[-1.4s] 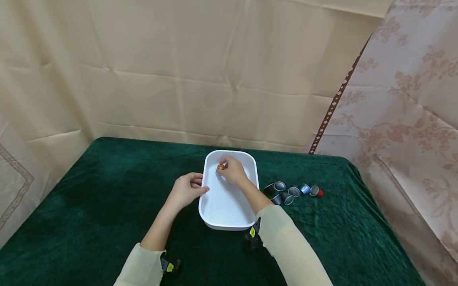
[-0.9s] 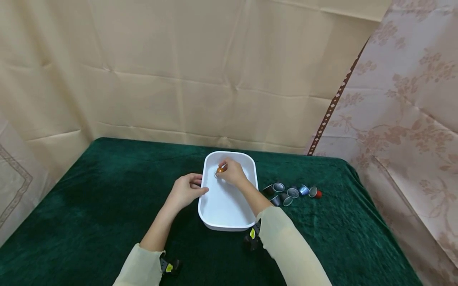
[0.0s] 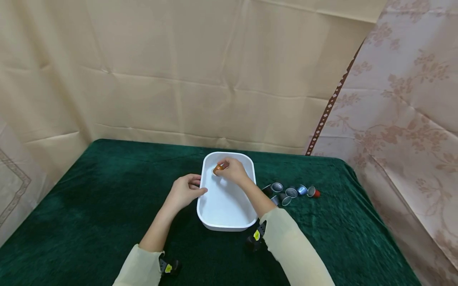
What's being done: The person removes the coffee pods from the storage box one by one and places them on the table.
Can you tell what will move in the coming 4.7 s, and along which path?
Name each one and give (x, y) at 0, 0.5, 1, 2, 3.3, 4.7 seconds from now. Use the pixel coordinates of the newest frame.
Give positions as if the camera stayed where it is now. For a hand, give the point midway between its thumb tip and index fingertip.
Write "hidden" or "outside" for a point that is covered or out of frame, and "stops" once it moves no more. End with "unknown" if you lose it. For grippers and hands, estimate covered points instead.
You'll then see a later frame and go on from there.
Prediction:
orange coffee pod: (218, 169) (220, 168) (224, 168) (226, 171) (236, 171) (247, 175)
right hand: (218, 168) (221, 167) (224, 167) (227, 169) (238, 169) (250, 172)

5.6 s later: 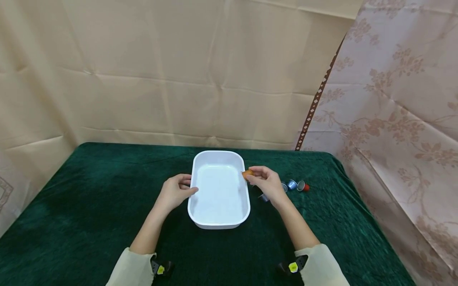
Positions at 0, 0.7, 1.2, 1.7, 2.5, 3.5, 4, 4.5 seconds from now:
orange coffee pod: (247, 174) (254, 178) (260, 181) (267, 183) (278, 187) (286, 192) stops
right hand: (249, 172) (258, 175) (264, 177) (271, 181) (281, 185) (291, 189) stops

